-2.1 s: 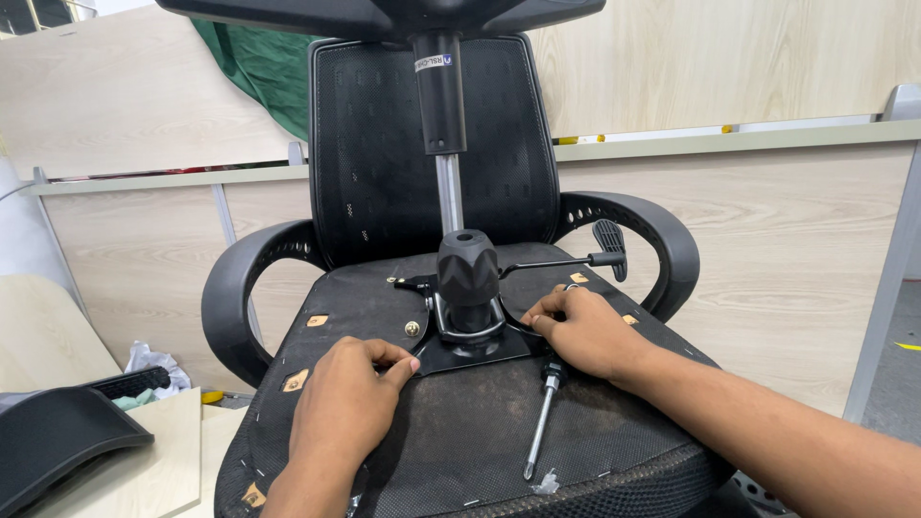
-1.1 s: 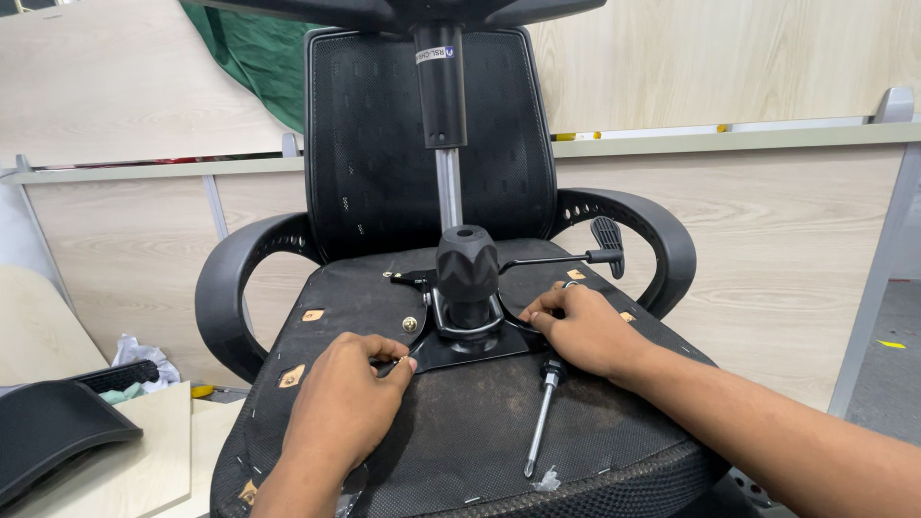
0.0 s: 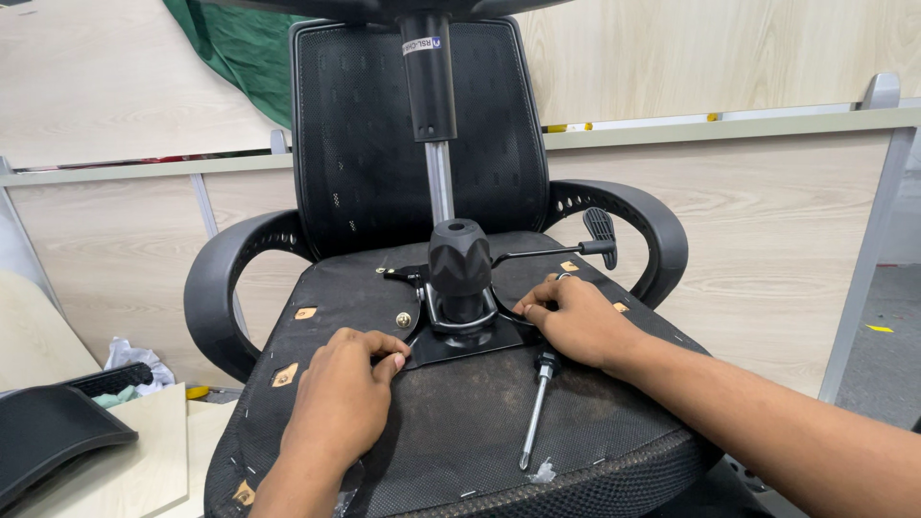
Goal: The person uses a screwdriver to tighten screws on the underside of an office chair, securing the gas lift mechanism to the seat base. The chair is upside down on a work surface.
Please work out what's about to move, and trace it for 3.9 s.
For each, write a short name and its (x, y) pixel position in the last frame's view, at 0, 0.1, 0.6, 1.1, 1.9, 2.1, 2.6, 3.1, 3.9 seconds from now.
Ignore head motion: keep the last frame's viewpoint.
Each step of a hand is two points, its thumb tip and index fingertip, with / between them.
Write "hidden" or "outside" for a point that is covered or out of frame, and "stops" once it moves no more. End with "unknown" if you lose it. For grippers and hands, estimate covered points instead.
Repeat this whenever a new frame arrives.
left hand: (396, 357)/(401, 360) (399, 358)/(402, 359) (406, 356)/(395, 367) (399, 357)/(391, 359) (398, 358)/(399, 356) (404, 356)/(395, 358) (404, 356)/(401, 352) (410, 358)/(397, 358) (415, 355)/(396, 372)

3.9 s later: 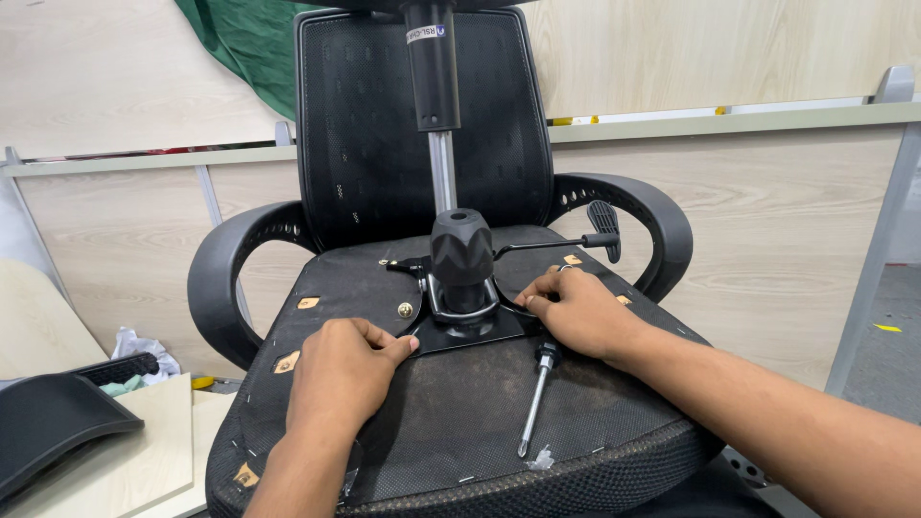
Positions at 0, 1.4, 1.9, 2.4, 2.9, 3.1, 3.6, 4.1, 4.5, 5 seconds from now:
left hand: (415, 344)/(395, 360) (404, 344)/(412, 339) (414, 340)/(395, 346) (400, 337)/(390, 346) (413, 333)/(389, 357) (399, 342)/(398, 341) (407, 338)/(393, 352) (397, 342)/(387, 346) (397, 343)/(402, 341) (419, 343)/(392, 353)

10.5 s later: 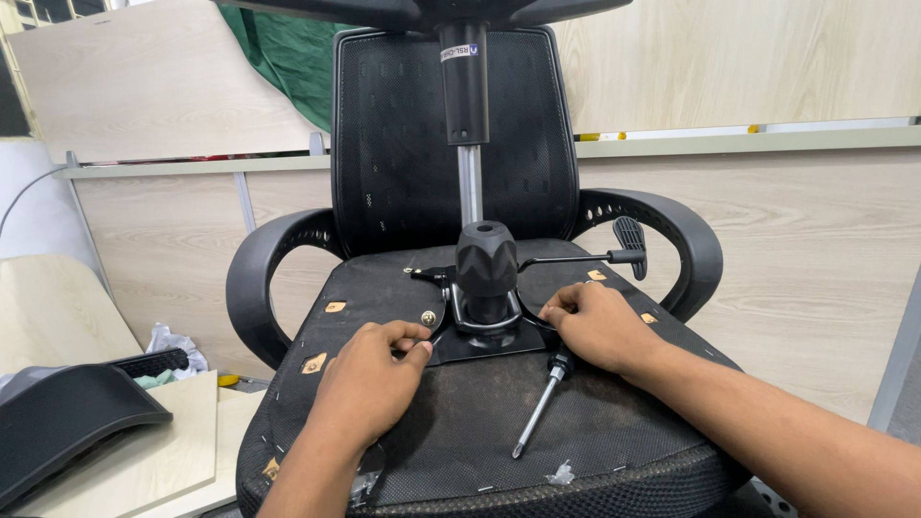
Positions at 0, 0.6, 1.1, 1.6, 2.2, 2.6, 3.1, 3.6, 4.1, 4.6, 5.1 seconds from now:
left hand: (426, 348)/(422, 338) (430, 344)/(417, 333) (432, 347)/(417, 354) (428, 351)/(419, 354) (426, 346)/(422, 347) (435, 354)/(416, 350) (436, 354)/(418, 363) (432, 349)/(418, 356) (429, 343)/(424, 345) (428, 339)/(423, 341) (426, 342)/(418, 337)

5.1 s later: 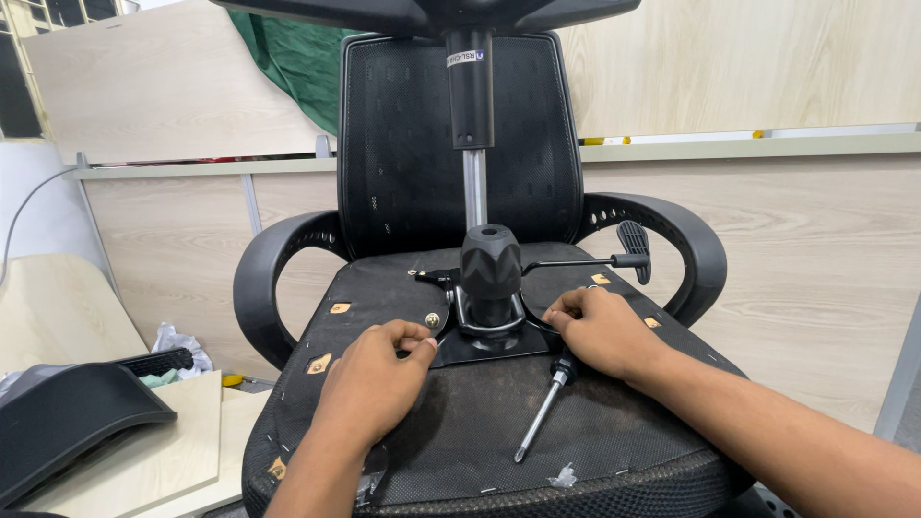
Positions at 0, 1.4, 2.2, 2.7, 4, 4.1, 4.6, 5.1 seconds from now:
left hand: (428, 344)/(420, 339) (434, 347)/(421, 358) (434, 346)/(426, 358) (436, 351)/(428, 346) (436, 350)/(418, 365) (439, 351)/(420, 367) (423, 351)/(429, 353) (425, 355)/(414, 358)

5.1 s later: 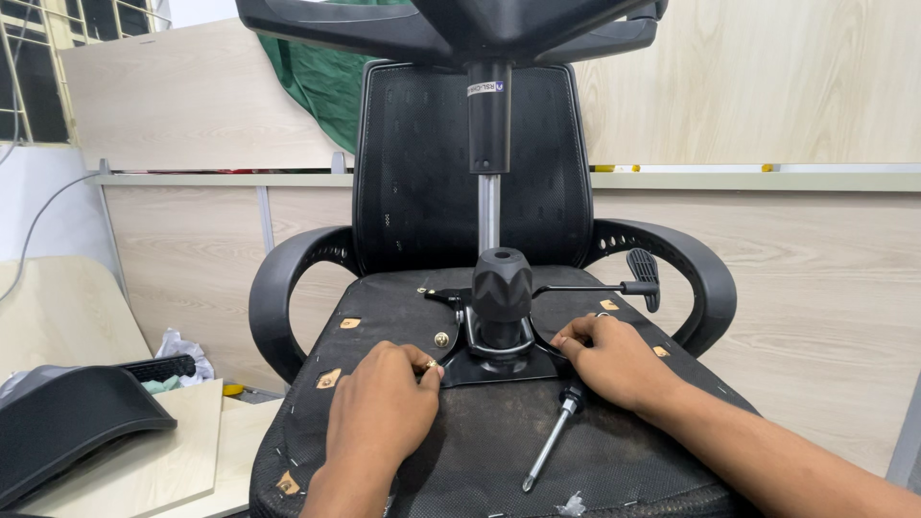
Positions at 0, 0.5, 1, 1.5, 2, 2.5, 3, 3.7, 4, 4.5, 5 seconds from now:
left hand: (436, 372)/(424, 374) (431, 368)/(435, 364) (443, 364)/(425, 361) (435, 362)/(429, 371) (446, 364)/(427, 370) (430, 360)/(440, 359) (439, 358)/(432, 373) (453, 361)/(430, 358) (427, 365)/(441, 365) (434, 369)/(436, 364) (433, 373)/(432, 363)

